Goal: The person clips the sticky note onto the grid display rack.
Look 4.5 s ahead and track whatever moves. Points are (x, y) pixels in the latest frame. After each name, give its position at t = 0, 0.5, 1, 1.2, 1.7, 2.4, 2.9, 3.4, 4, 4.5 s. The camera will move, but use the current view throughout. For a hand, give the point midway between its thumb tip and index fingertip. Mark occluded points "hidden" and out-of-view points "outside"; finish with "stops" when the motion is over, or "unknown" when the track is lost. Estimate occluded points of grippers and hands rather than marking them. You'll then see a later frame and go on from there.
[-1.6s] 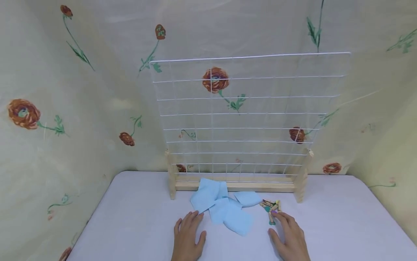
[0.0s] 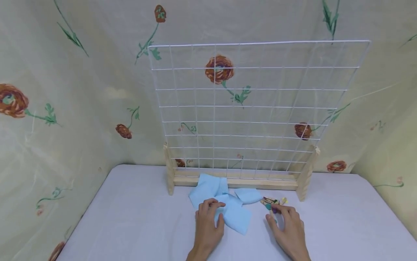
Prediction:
light blue sticky note: (238, 219) (238, 219) (239, 220) (241, 220) (245, 222) (244, 220) (244, 217) (239, 211) (239, 204) (229, 207)
left hand: (230, 205) (233, 205) (234, 208) (237, 210) (241, 212) (242, 215) (240, 210) (235, 203) (235, 203) (225, 194)

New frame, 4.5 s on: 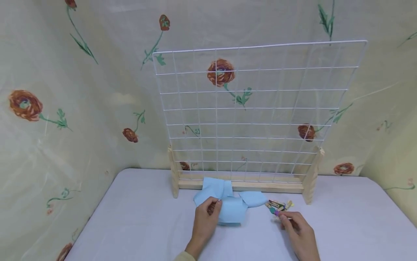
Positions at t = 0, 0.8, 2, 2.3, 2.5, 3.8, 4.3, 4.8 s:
light blue sticky note: (233, 210) (223, 195) (221, 189) (221, 185) (220, 183) (211, 154) (206, 147) (205, 142)
wooden clothespin with green heart: (280, 219) (276, 222) (275, 221) (276, 221) (275, 221) (273, 222) (274, 218) (271, 203)
left hand: (229, 197) (221, 184) (220, 177) (219, 174) (218, 172) (209, 148) (205, 142) (203, 137)
right hand: (284, 208) (279, 208) (277, 209) (276, 210) (276, 210) (274, 213) (274, 212) (273, 196)

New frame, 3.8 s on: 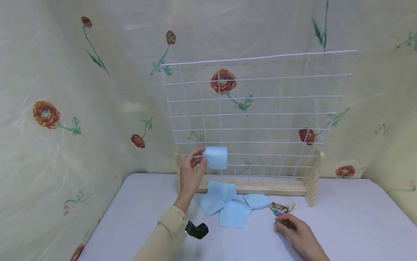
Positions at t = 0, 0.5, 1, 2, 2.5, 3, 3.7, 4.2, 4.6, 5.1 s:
light blue sticky note: (215, 158) (210, 151) (210, 146) (206, 135) (206, 130) (206, 125) (207, 120) (208, 116) (212, 112) (209, 108)
wooden clothespin with green heart: (277, 223) (278, 220) (274, 204) (265, 178) (260, 173) (257, 163) (254, 147) (253, 136) (244, 131) (242, 127)
left hand: (213, 151) (209, 146) (208, 142) (204, 132) (204, 127) (203, 122) (205, 116) (205, 113) (208, 109) (206, 104)
right hand: (277, 214) (278, 214) (276, 198) (266, 176) (263, 170) (259, 163) (256, 147) (256, 136) (249, 131) (248, 127)

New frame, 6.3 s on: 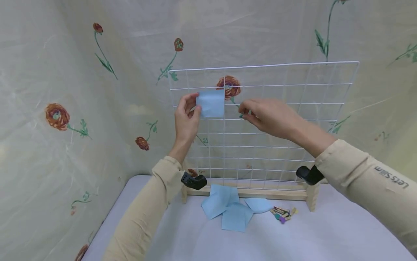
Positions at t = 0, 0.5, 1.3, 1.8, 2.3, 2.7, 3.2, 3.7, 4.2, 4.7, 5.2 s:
wooden clothespin with green heart: (241, 116) (236, 109) (232, 98) (228, 96) (223, 86) (220, 84) stops
right hand: (248, 118) (243, 111) (239, 102) (236, 98) (229, 89) (228, 85) (228, 83) (227, 83) stops

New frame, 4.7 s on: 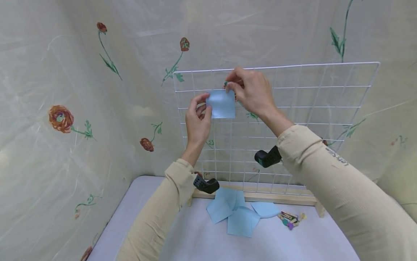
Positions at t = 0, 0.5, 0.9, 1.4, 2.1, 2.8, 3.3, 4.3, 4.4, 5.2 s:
left hand: (217, 103) (217, 103) (217, 103) (218, 103) (215, 103) (211, 107) (208, 112) (212, 125) (212, 126) (217, 141)
right hand: (234, 86) (233, 87) (233, 88) (233, 88) (237, 87) (242, 89) (258, 99) (273, 127) (273, 131) (285, 148)

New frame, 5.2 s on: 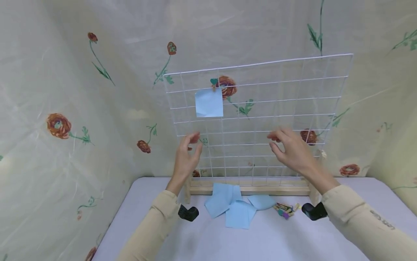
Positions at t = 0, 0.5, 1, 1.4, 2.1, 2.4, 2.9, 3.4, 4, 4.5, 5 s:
left hand: (209, 138) (212, 149) (214, 158) (213, 170) (214, 186) (214, 190) (218, 193) (219, 193) (218, 195) (220, 198) (217, 195)
right hand: (273, 141) (280, 152) (280, 163) (284, 175) (289, 188) (293, 193) (296, 198) (297, 198) (299, 198) (300, 199) (299, 202)

